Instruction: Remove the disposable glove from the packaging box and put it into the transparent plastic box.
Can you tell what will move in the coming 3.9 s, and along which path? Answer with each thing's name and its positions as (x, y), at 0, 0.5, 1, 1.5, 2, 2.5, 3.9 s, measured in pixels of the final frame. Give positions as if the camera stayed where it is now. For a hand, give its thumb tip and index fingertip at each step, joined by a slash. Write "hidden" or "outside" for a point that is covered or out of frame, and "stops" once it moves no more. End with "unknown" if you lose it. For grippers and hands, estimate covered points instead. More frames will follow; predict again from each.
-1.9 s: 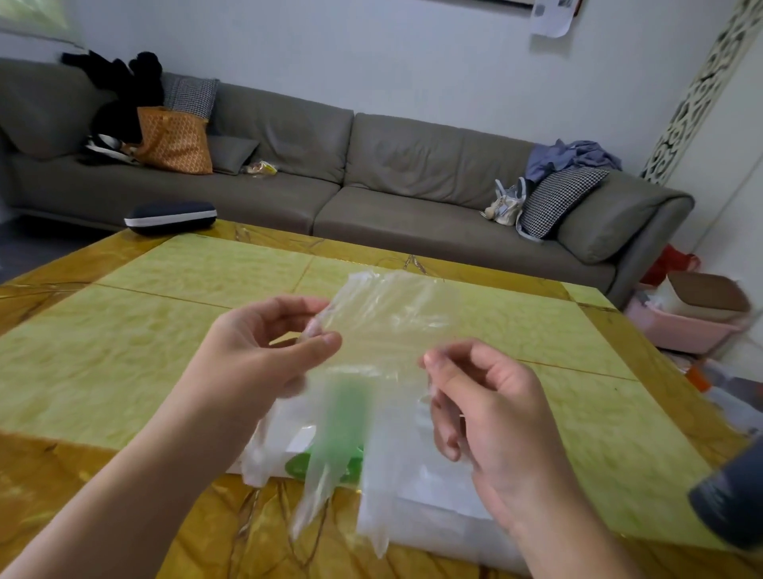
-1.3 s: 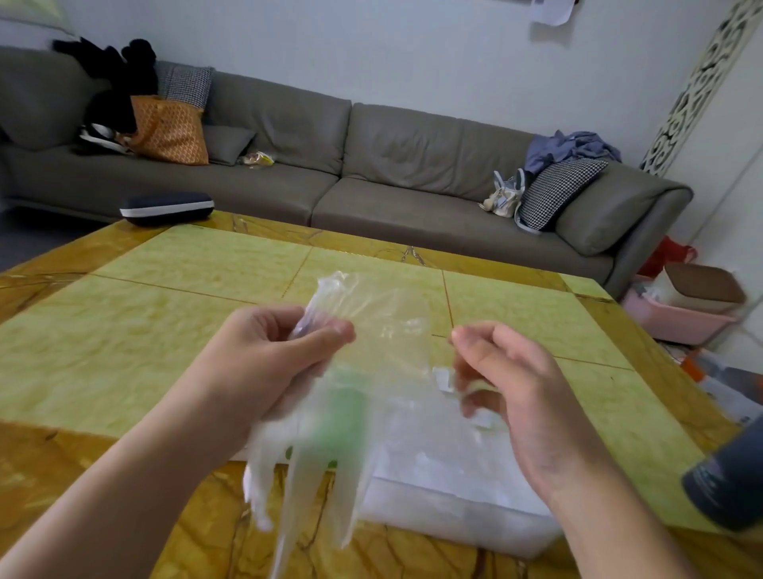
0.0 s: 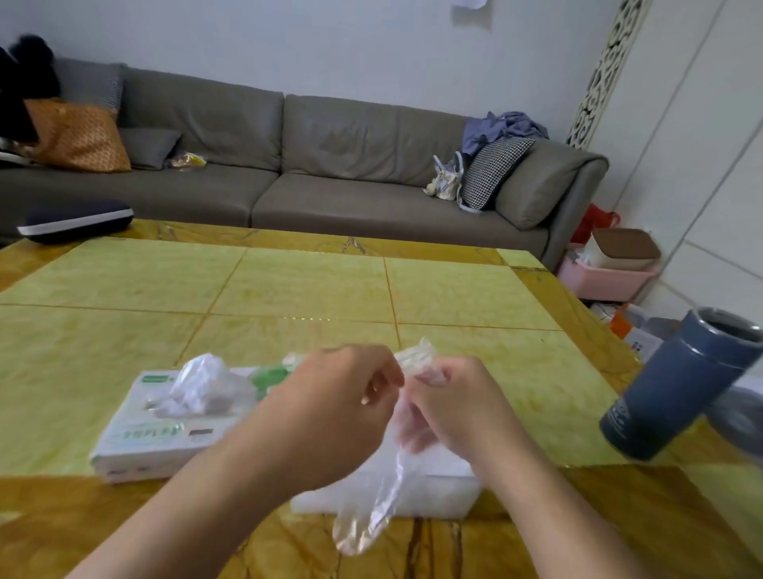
clear disposable plastic glove: (384, 460) (408, 439) (419, 446) (393, 444) (394, 453) hidden hidden
clear disposable plastic glove: (205, 387) (205, 387) (205, 387) (205, 387) (205, 387) (205, 387) (241, 349)
left hand: (389, 379)/(406, 383) (388, 466)/(387, 442) (383, 471)/(380, 468) (395, 473)/(379, 458) (363, 465)/(357, 469) (329, 370)/(344, 367) (187, 313)/(208, 326)
right hand: (420, 390)/(417, 414) (448, 414)/(440, 427) (463, 394)/(465, 394) (396, 455)/(402, 453) (425, 470)/(417, 455) (424, 413)/(408, 422) (252, 452)/(220, 423)

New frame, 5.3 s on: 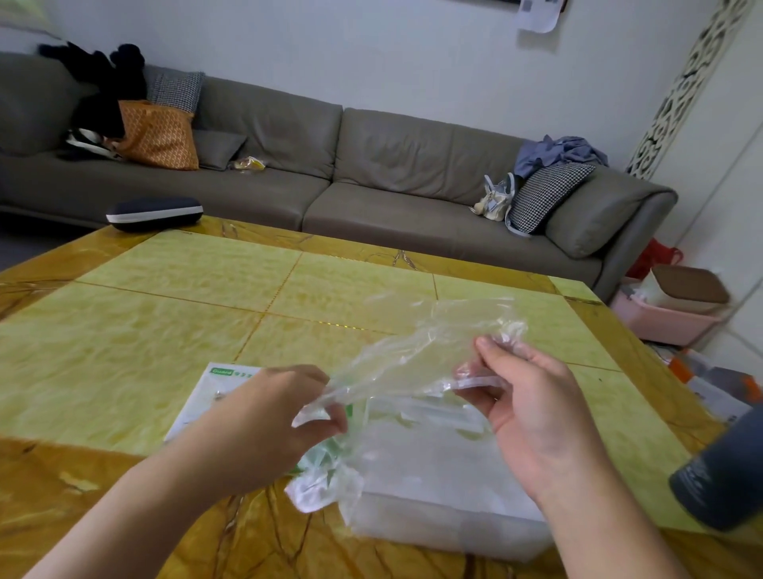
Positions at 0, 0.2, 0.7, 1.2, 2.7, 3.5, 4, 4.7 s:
clear disposable plastic glove: (423, 352) (430, 351) (405, 368) (372, 401) (405, 423) (464, 343) (467, 336) (471, 335)
clear disposable plastic glove: (322, 475) (307, 483) (306, 489) stops
left hand: (346, 420)/(347, 423) (326, 428)/(342, 441) (342, 323)/(371, 346) (317, 331)/(331, 351) (376, 379)/(375, 392) (411, 402)/(406, 413) (383, 371)/(377, 379) (380, 392)/(386, 377)
right hand: (476, 346)/(470, 346) (485, 349)/(474, 340) (467, 360)/(456, 352) (430, 389)/(430, 399) (434, 375)/(430, 375) (509, 343)/(512, 357) (522, 341)/(523, 349) (529, 344)/(529, 356)

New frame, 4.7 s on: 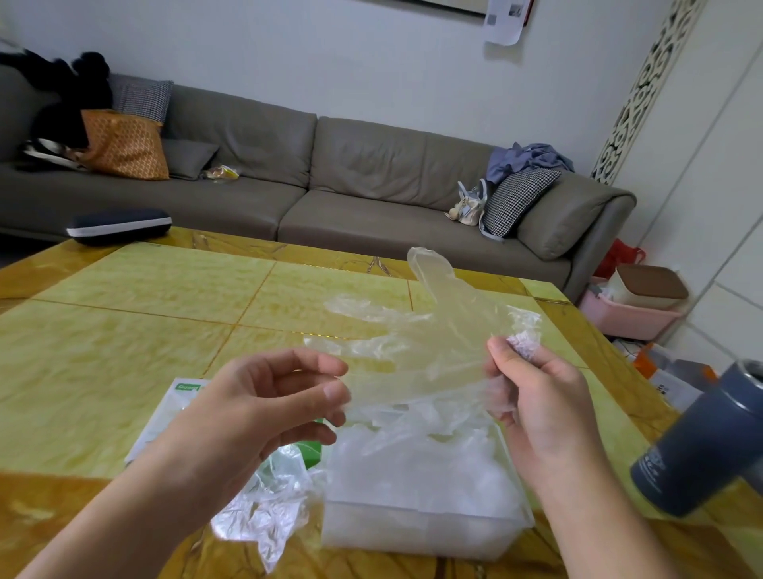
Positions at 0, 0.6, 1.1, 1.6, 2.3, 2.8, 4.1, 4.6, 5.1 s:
clear disposable plastic glove: (435, 340) (418, 372) (442, 460) (449, 475) (427, 481) (421, 492) hidden hidden hidden
clear disposable plastic glove: (268, 501) (268, 501) (268, 501) (268, 501) (268, 501) (268, 501) (239, 551) (258, 489) (291, 372)
left hand: (340, 401)/(348, 385) (285, 335)/(276, 337) (424, 470)/(420, 450) (424, 505)/(426, 462) (416, 485)/(412, 478) (382, 505)/(392, 488) (259, 482)/(172, 525) (298, 426)/(282, 441) (301, 378)/(300, 397)
right hand: (490, 346)/(490, 358) (481, 378)/(472, 394) (474, 427)/(474, 450) (499, 445)/(495, 440) (428, 487)/(428, 480) (440, 520)/(431, 484) (451, 412)/(447, 437) (399, 396)/(398, 422) (343, 413)/(366, 417)

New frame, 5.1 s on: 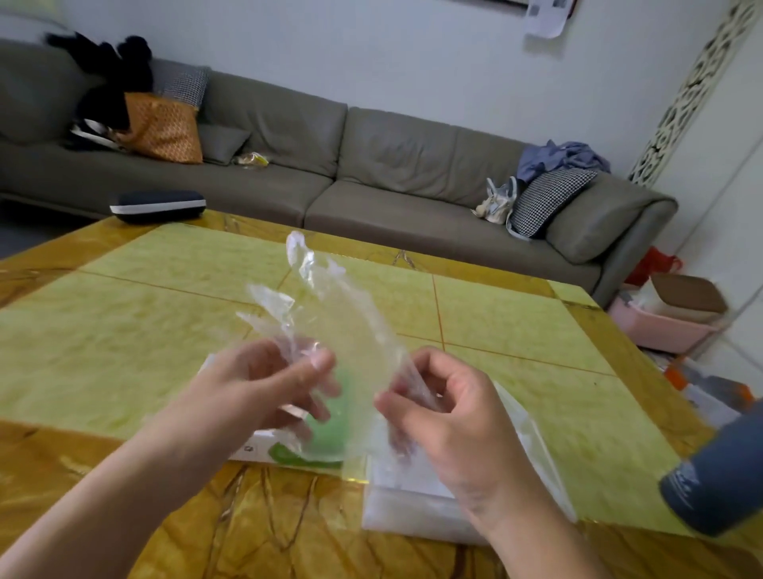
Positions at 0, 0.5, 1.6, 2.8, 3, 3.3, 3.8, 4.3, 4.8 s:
clear disposable plastic glove: (340, 352) (340, 346) (391, 351) (484, 471) (486, 475) (469, 488) (458, 458) (450, 470) (451, 466)
left hand: (341, 360)/(336, 380) (346, 388)/(337, 406) (299, 339)/(311, 352) (450, 496)/(462, 473) (452, 499)/(461, 469) (453, 491)/(446, 487) (453, 488)/(439, 451) (411, 478)/(408, 480) (430, 453)/(428, 447)
right hand: (377, 398)/(400, 404) (430, 360)/(443, 375) (438, 388)/(433, 386) (543, 453)/(531, 457) (549, 458)/(543, 450) (495, 421)/(485, 413) (495, 473)/(498, 468) (477, 503)/(468, 485) (458, 508)/(480, 489)

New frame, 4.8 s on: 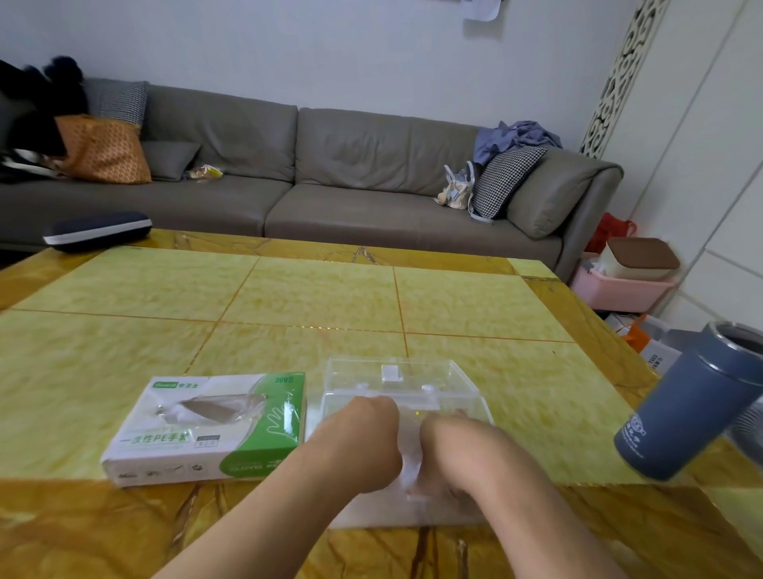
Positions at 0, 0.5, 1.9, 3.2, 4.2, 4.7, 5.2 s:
clear disposable plastic glove: hidden hidden (244, 421) (195, 335) (298, 406) (318, 464) (381, 428)
left hand: (385, 444)/(382, 438) (377, 451)/(388, 444) (234, 392)/(223, 417) (131, 291)/(155, 303) (270, 359)/(284, 387) (301, 422)/(280, 441) (292, 336)/(303, 340)
right hand: (418, 493)/(438, 472) (420, 454)/(428, 458) (260, 479)/(227, 426) (265, 483)/(234, 437) (360, 343)/(354, 366) (349, 397)/(356, 413) (435, 388)/(435, 407)

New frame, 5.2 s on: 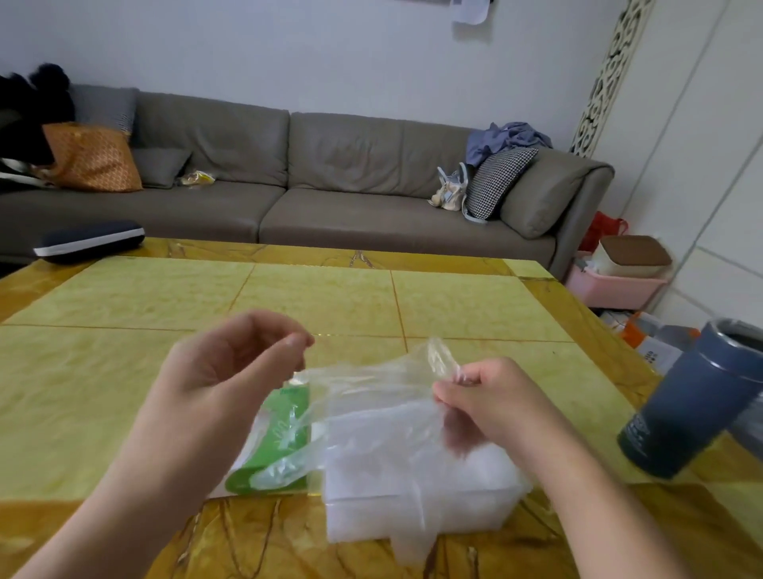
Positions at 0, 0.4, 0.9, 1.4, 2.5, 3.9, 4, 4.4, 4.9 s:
clear disposable plastic glove: (387, 436) (444, 451) (424, 431) (431, 448) (447, 473) (406, 448) (406, 449) (435, 468) (412, 459)
left hand: (300, 348)/(311, 352) (409, 395)/(425, 402) (354, 344)/(380, 344) (412, 387)/(425, 401) (415, 495)/(412, 478) (396, 482)/(394, 491) (405, 481)/(388, 506) (395, 450)/(388, 443) (226, 431)/(221, 463)
right hand: (441, 393)/(442, 414) (468, 401)/(477, 418) (458, 359)/(448, 364) (461, 403)/(459, 411) (464, 390)/(452, 395) (422, 487)/(433, 459) (425, 488)/(433, 447) (445, 451)/(442, 460) (268, 480)/(223, 428)

